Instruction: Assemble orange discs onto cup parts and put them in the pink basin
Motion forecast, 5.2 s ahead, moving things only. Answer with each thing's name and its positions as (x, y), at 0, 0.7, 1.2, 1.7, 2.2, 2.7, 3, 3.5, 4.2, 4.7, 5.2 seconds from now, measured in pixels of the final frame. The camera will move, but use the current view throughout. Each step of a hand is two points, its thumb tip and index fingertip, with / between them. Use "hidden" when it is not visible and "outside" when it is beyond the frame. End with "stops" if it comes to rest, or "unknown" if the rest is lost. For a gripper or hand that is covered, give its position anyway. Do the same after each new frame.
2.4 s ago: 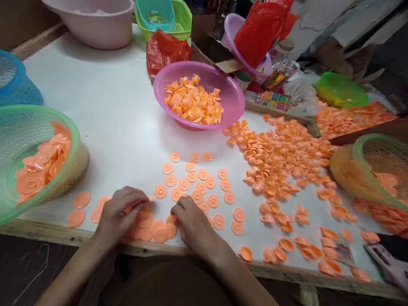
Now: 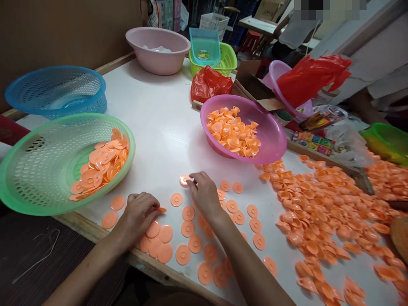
orange disc: hidden hidden hidden hidden hidden (127, 205) (142, 179) (144, 172) (144, 172) (144, 172) hidden
orange disc: hidden (154, 246) (154, 246) (154, 246) (161, 236) (163, 238) (163, 238) (163, 238) (163, 238) (163, 238) hidden
orange disc: hidden hidden hidden hidden hidden (129, 221) (129, 221) (124, 215) (131, 218) (131, 218) hidden
left hand: (159, 207)/(157, 209) (153, 221)/(152, 221) (142, 220)/(149, 216) (144, 217)/(149, 218) (146, 236)/(143, 245) (126, 212)/(129, 202) (126, 207)/(131, 205) (123, 209)/(122, 215) (118, 221)/(121, 217) (119, 213)/(120, 213) (185, 241)/(191, 237)
right hand: (190, 180)/(188, 179) (178, 223)/(171, 229) (182, 230)/(175, 241) (172, 221)/(164, 227) (171, 244)/(168, 255) (141, 201)/(139, 202) (158, 187)/(154, 195) (128, 220)/(131, 217) (132, 200)/(127, 199) (145, 197)/(137, 202) (336, 268)/(327, 260)

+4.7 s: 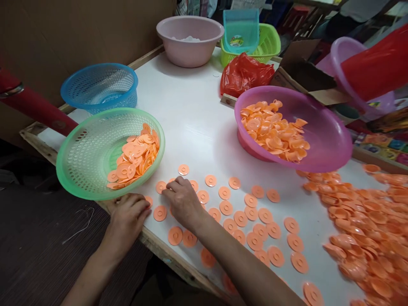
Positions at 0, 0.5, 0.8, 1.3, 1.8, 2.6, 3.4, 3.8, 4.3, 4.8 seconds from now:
orange disc: outside outside outside outside outside outside outside outside outside (334, 191)
orange toy cup: hidden hidden hidden hidden outside outside outside outside outside (349, 200)
left hand: (150, 206)/(150, 206) (216, 248)/(222, 245) (248, 265)/(264, 265) (272, 289)/(284, 291) outside outside outside outside outside (353, 206)/(335, 194)
right hand: (173, 194)/(165, 198) outside outside/(363, 305) outside outside outside outside outside outside outside

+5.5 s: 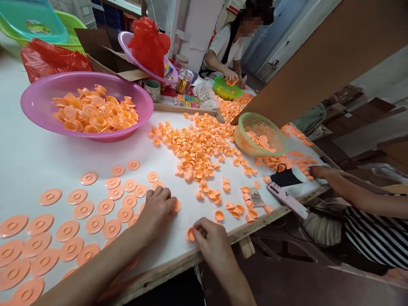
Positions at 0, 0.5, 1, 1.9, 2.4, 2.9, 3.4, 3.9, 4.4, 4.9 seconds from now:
orange toy cup: (191, 234) (180, 214) (180, 212) hidden hidden hidden hidden hidden hidden hidden
orange disc: (163, 197) (163, 197) (163, 197) (163, 197) (171, 207) (171, 204) (174, 203) hidden hidden hidden
orange toy cup: hidden hidden hidden (191, 197) (182, 205) (174, 206) (176, 203) hidden hidden hidden
orange disc: (158, 185) (158, 185) (158, 185) (158, 185) (158, 185) (158, 185) (158, 185) (158, 185) (173, 202) (171, 199)
orange toy cup: hidden hidden hidden hidden hidden hidden hidden (201, 184) (182, 197) (174, 199)
left hand: (171, 209)/(174, 209) (174, 215)/(175, 220) (177, 210)/(176, 216) (146, 161)/(148, 162) (165, 209)/(171, 206) (168, 203)/(170, 207) (170, 203)/(167, 209) (106, 116)/(104, 112) (165, 203)/(168, 209) (168, 200)/(173, 198)
right hand: (196, 228)/(193, 234) (183, 211)/(183, 216) (184, 210)/(183, 214) (193, 194)/(192, 204) (184, 202)/(185, 205) (177, 204)/(177, 208) (175, 201)/(173, 207) (200, 188)/(199, 191) (183, 195)/(187, 197) (178, 198)/(179, 202)

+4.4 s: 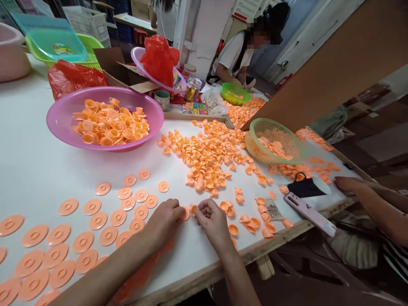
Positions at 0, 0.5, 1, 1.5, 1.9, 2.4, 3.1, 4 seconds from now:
orange toy cup: (194, 210) (185, 211) (185, 206) hidden hidden hidden hidden hidden
orange disc: (163, 186) (163, 186) (163, 186) (163, 186) (178, 200) (180, 202) (181, 203) (183, 217)
orange toy cup: hidden hidden hidden (226, 204) (191, 195) (184, 199) (182, 202) (182, 223)
left hand: (176, 215)/(179, 222) (180, 212)/(185, 210) (183, 210)/(182, 214) (136, 133)/(134, 125) (173, 202)/(175, 204) (177, 204)/(177, 206) (177, 199)/(177, 204) (180, 227)/(185, 216)
right hand: (195, 207)/(199, 210) (190, 210)/(191, 214) (187, 207)/(186, 212) (222, 204)/(222, 207) (195, 195)/(191, 198) (190, 203)/(182, 208) (184, 206)/(178, 212) (191, 222)/(184, 211)

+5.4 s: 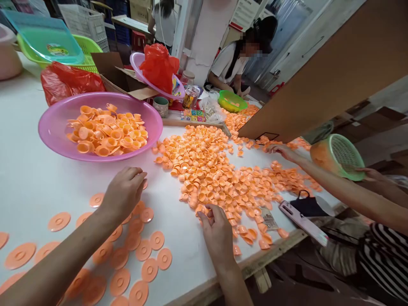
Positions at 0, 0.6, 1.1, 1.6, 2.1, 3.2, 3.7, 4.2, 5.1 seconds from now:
orange disc: (144, 183) (177, 222) (177, 218) (159, 178) hidden hidden hidden hidden hidden
orange toy cup: (208, 212) (180, 223) (177, 217) (159, 179) hidden hidden hidden hidden hidden
orange disc: hidden (199, 209) (199, 209) (199, 209) (200, 222) (187, 224) hidden hidden (185, 227)
orange toy cup: hidden hidden hidden hidden hidden hidden (178, 212) (169, 215) hidden
left hand: (140, 177)/(145, 175) (171, 224)/(173, 230) (170, 217)/(170, 221) (152, 179)/(152, 183) (183, 223)/(187, 228) (165, 219)/(172, 226) (164, 219)/(165, 220) (164, 212)/(171, 213) (133, 150)/(133, 144)
right hand: (201, 209)/(202, 207) (183, 217)/(182, 223) (180, 216)/(180, 222) (205, 206)/(202, 207) (201, 225)/(197, 214) (186, 231)/(190, 227) (182, 214)/(179, 216) (175, 218)/(165, 222) (199, 221)/(195, 226)

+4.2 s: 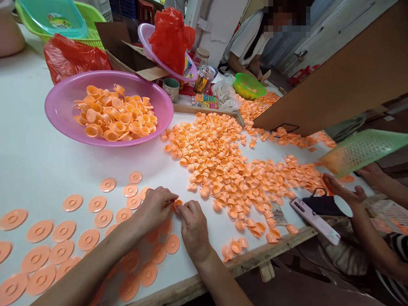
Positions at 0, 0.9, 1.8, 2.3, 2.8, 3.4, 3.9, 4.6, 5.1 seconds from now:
orange toy cup: hidden (206, 211) (198, 215) hidden hidden hidden hidden hidden hidden
orange disc: hidden hidden hidden hidden (168, 184) (162, 192) (156, 195) (160, 193) (159, 192)
orange toy cup: hidden hidden hidden (204, 190) (183, 185) (172, 183) (159, 193) stops
left hand: (174, 201)/(181, 203) (145, 136)/(145, 130) (194, 214)/(198, 217) (129, 131)/(128, 122) (163, 184)/(164, 188) (158, 196)/(160, 193) (155, 193)/(161, 190) (155, 190)/(161, 191) (157, 196)/(160, 195)
right hand: (185, 209)/(175, 211) (209, 214)/(205, 217) (198, 224)/(188, 226) (203, 191)/(205, 191) (186, 187)/(182, 189) (173, 185)/(169, 187) (162, 197)/(155, 202) (167, 193)/(162, 195) (167, 200)/(163, 194)

